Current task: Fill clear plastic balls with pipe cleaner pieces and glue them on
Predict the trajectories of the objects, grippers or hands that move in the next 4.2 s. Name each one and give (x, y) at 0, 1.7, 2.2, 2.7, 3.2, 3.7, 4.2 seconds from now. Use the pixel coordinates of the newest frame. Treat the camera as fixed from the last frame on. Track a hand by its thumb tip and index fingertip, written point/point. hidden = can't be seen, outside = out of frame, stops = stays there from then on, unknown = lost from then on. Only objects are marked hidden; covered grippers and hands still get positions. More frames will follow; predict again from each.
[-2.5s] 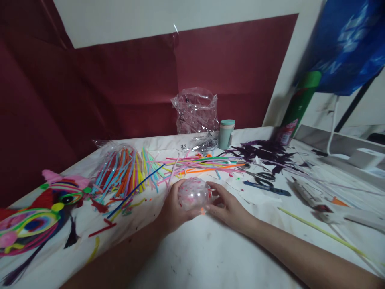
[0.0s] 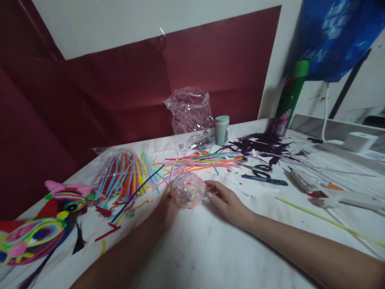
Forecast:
clear plastic ball: (189, 191) (195, 194) (193, 193) (193, 193) (195, 195) (194, 197) (208, 190)
right hand: (207, 193)/(204, 184) (204, 206)/(202, 178) (207, 202)/(198, 180) (207, 198)/(198, 182) (207, 204)/(197, 182) (208, 208)/(196, 182) (220, 180)/(208, 179)

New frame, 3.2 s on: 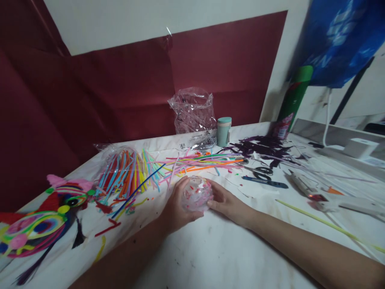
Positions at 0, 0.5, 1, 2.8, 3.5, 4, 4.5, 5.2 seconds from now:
clear plastic ball: (197, 194) (195, 196) (209, 189) (196, 198) hidden hidden (196, 192) (193, 193)
white hot glue gun: (317, 195) (317, 195) (317, 195) (317, 195) (317, 195) (320, 189) (374, 148) (257, 215)
left hand: (202, 214)/(190, 180) (202, 214)/(189, 180) (199, 212)/(177, 176) (200, 205)/(190, 180) unknown
right hand: (209, 203)/(199, 181) (210, 207)/(198, 181) (222, 179)/(210, 179) (205, 199)/(203, 177) (324, 175)/(314, 177) (346, 197)/(334, 188) (346, 159)/(332, 156) (254, 235)/(242, 219)

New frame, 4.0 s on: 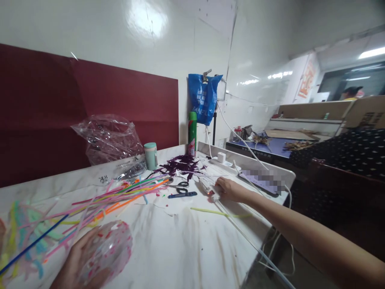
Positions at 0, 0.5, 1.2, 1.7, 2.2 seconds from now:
clear plastic ball: hidden (111, 248) (105, 254) stops
white hot glue gun: (212, 193) (219, 164) (176, 240) (172, 244) (168, 248)
right hand: (222, 194)/(217, 189) (213, 172)/(209, 170) (174, 266)/(165, 252) unknown

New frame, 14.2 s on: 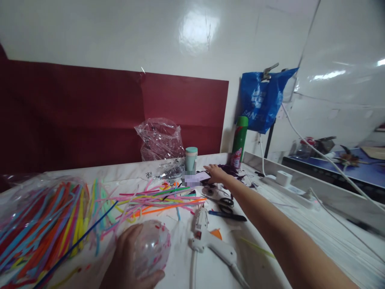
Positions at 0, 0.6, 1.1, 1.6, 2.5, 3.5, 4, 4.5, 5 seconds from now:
clear plastic ball: (149, 248) (150, 244) (144, 241) (145, 242) (149, 245) (149, 247) stops
white hot glue gun: (201, 230) (201, 230) (205, 221) (215, 221) (197, 276) (202, 260) stops
left hand: (154, 264)/(142, 228) (154, 260)/(145, 225) (152, 256)/(135, 222) unknown
right hand: (206, 174)/(205, 169) (216, 253)/(215, 243) (200, 237)/(196, 236) (211, 238)/(199, 241) outside (201, 283)/(195, 287) (202, 279)/outside stops

